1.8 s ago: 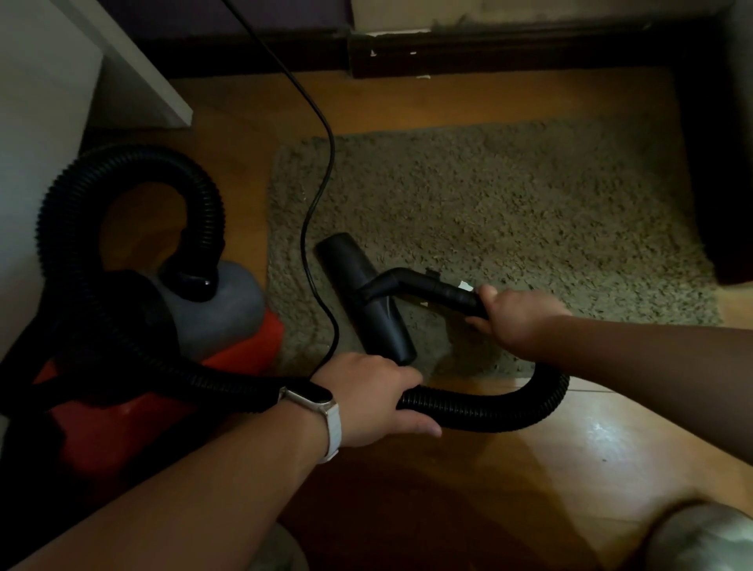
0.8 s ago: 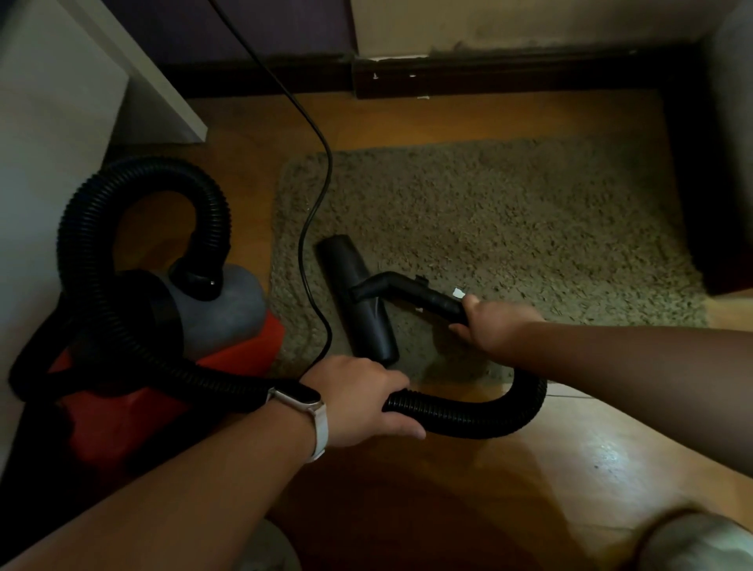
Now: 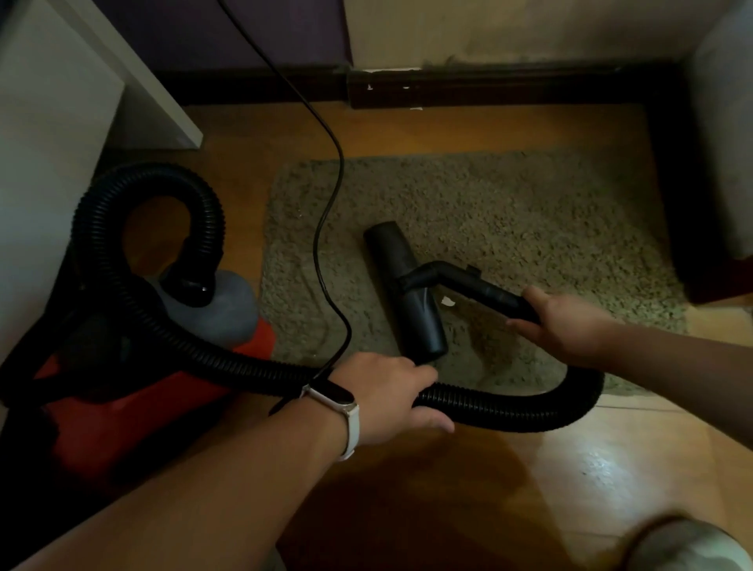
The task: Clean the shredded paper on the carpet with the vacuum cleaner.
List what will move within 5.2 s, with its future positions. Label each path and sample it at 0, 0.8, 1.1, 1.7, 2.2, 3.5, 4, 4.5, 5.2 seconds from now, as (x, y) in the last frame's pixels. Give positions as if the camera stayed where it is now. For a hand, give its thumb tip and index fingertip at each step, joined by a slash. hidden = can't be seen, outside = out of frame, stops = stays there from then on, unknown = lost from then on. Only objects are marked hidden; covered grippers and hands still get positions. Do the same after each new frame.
black vacuum cleaner hose with floor nozzle: (473, 286) (460, 316) (474, 299) (553, 290) (491, 286) (557, 232) (563, 277) (516, 275) (528, 294)
left hand: (455, 419)/(427, 387) (458, 439)/(430, 402) (470, 429)/(442, 393) (518, 417)/(482, 377) (488, 420)/(458, 384) (489, 400)/(461, 368) (494, 418)/(468, 381) (480, 423)/(454, 384) (495, 425)/(473, 391)
right hand: (509, 320)/(526, 314) (490, 344)/(508, 333) (507, 331)/(524, 326) (579, 325)/(600, 322) (524, 316)/(544, 310) (576, 281)/(590, 253) (583, 328)/(591, 311) (534, 317)/(542, 300) (566, 340)/(563, 316)

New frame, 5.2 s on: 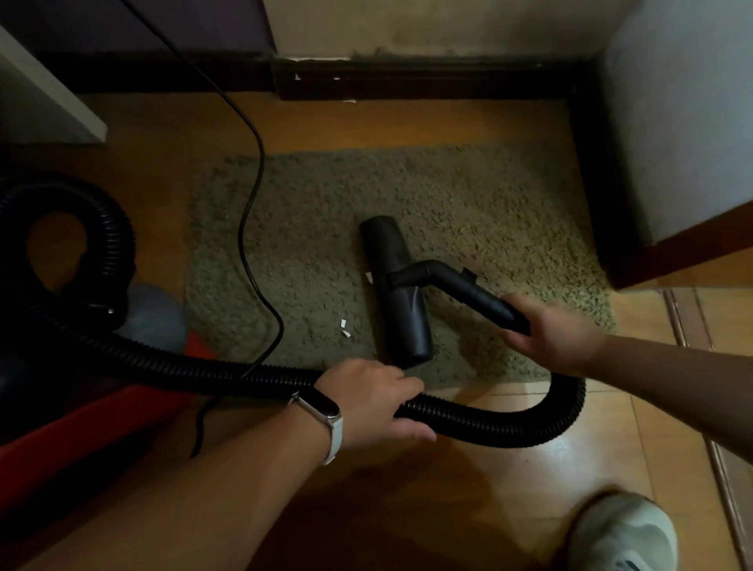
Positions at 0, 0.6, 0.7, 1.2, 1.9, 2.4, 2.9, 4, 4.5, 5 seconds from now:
black vacuum cleaner hose with floor nozzle: (464, 290) (371, 312) (370, 310) (414, 284) (386, 284) (433, 229) (469, 231) (449, 263) (417, 272) (420, 268)
left hand: (435, 428)/(414, 393) (403, 444)/(379, 408) (404, 439)/(379, 408) (420, 412)/(395, 383) (418, 397)/(391, 369) (445, 354)/(410, 333) (470, 347)/(434, 330) (461, 374)/(427, 351) (443, 387)/(409, 367) (443, 387)/(411, 361)
right hand: (502, 333)/(499, 309) (412, 331)/(407, 304) (409, 328)/(407, 304) (446, 308)/(445, 286) (423, 301)/(427, 289) (464, 259)/(462, 246) (495, 262)/(495, 255) (480, 290)/(479, 281) (447, 296)/(446, 283) (451, 292)/(452, 281)

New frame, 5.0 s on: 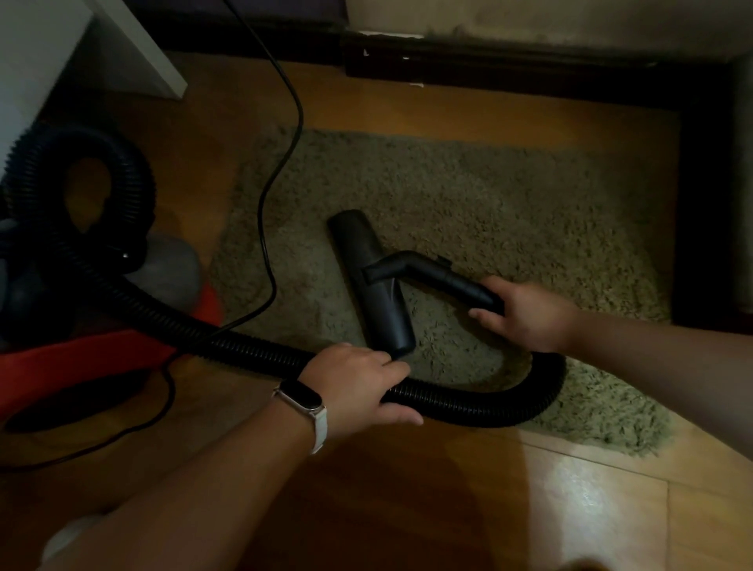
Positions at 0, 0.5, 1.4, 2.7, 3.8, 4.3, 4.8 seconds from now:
black vacuum cleaner hose with floor nozzle: (440, 277) (440, 277) (470, 274) (415, 275) (418, 285) (408, 288) (409, 286)
left hand: (424, 414)/(405, 374) (429, 411)/(407, 374) (437, 422)/(414, 378) (410, 425)/(389, 387) (402, 437)/(384, 392) (389, 431)/(378, 384) (391, 434)/(375, 388)
right hand: (471, 310)/(476, 299) (475, 308)/(481, 298) (497, 312)/(509, 306) (448, 307)/(457, 296) (446, 318)/(461, 314) (439, 319)/(441, 311) (440, 318)/(455, 315)

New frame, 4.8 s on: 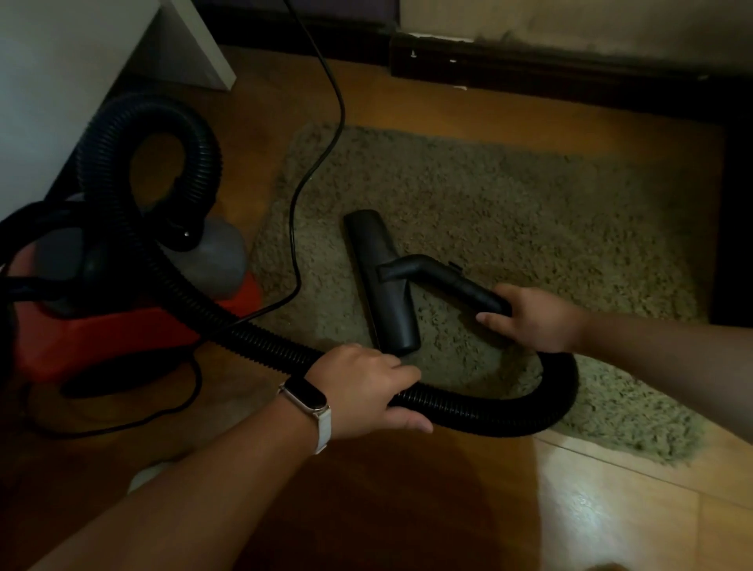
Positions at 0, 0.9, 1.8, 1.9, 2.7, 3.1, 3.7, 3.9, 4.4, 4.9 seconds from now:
black vacuum cleaner hose with floor nozzle: (452, 281) (448, 268) (414, 275) (424, 269) (436, 268) (493, 244) (483, 270) (466, 276) (442, 281) (477, 272)
left hand: (435, 420)/(415, 377) (441, 409)/(415, 373) (426, 412)/(406, 375) (433, 406)/(412, 369) (439, 409)/(417, 374) (476, 402)/(449, 359) (470, 413)/(445, 371) (462, 417)/(438, 375) (446, 419)/(425, 383) (467, 415)/(444, 373)
right hand: (477, 315)/(491, 313) (487, 306)/(484, 288) (457, 297)/(451, 277) (469, 292)/(464, 271) (483, 294)/(476, 270) (536, 285)/(525, 254) (527, 306)/(522, 286) (507, 308)/(506, 292) (485, 309)/(482, 291) (519, 303)/(514, 285)

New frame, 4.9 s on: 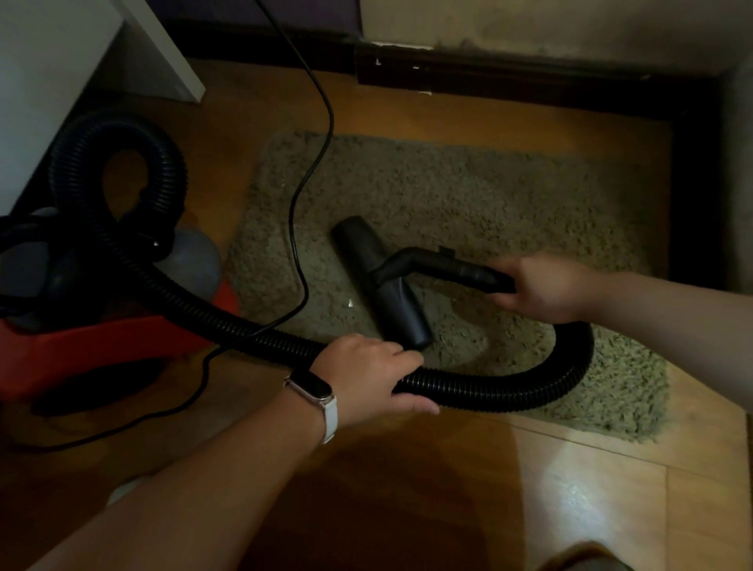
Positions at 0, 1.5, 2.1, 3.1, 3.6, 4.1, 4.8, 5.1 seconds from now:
black vacuum cleaner hose with floor nozzle: (445, 267) (425, 268) (485, 226) (428, 261) (421, 264) (412, 293) (408, 257) (457, 245)
left hand: (438, 404)/(417, 366) (419, 406)/(402, 369) (452, 389)/(429, 349) (411, 410)/(390, 378) (410, 407)/(388, 377) (404, 417)/(387, 380) (409, 387)/(388, 361) (438, 374)/(413, 350)
right hand: (488, 296)/(482, 278) (468, 296)/(466, 279) (523, 266)/(519, 239) (460, 293)/(463, 284) (457, 297)/(457, 283) (455, 323)/(450, 304) (442, 277)/(451, 264) (485, 271)/(495, 263)

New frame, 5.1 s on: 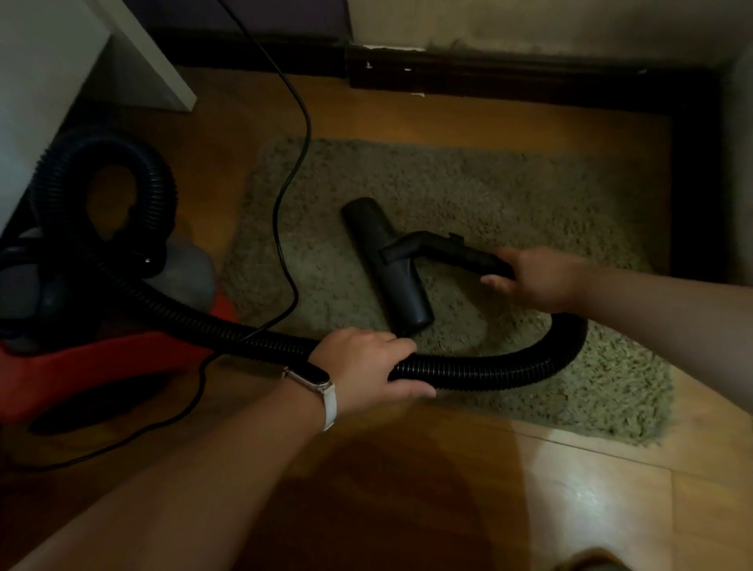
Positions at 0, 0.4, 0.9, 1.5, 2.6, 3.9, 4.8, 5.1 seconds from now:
black vacuum cleaner hose with floor nozzle: (453, 252) (459, 252) (462, 248) (520, 242) (543, 243) (456, 285) (499, 244) (566, 253)
left hand: (436, 387)/(411, 360) (436, 392)/(413, 363) (430, 390)/(408, 363) (463, 388)/(434, 356) (470, 373)/(436, 341) (417, 423)/(382, 384) (443, 392)/(405, 357) (495, 389)/(446, 357)
right hand: (483, 276)/(493, 268) (485, 279)/(494, 272) (486, 277)/(491, 268) (540, 287)/(542, 272) (559, 283)/(564, 273) (488, 325)/(496, 319) (514, 272)/(523, 272) (575, 284)/(579, 280)

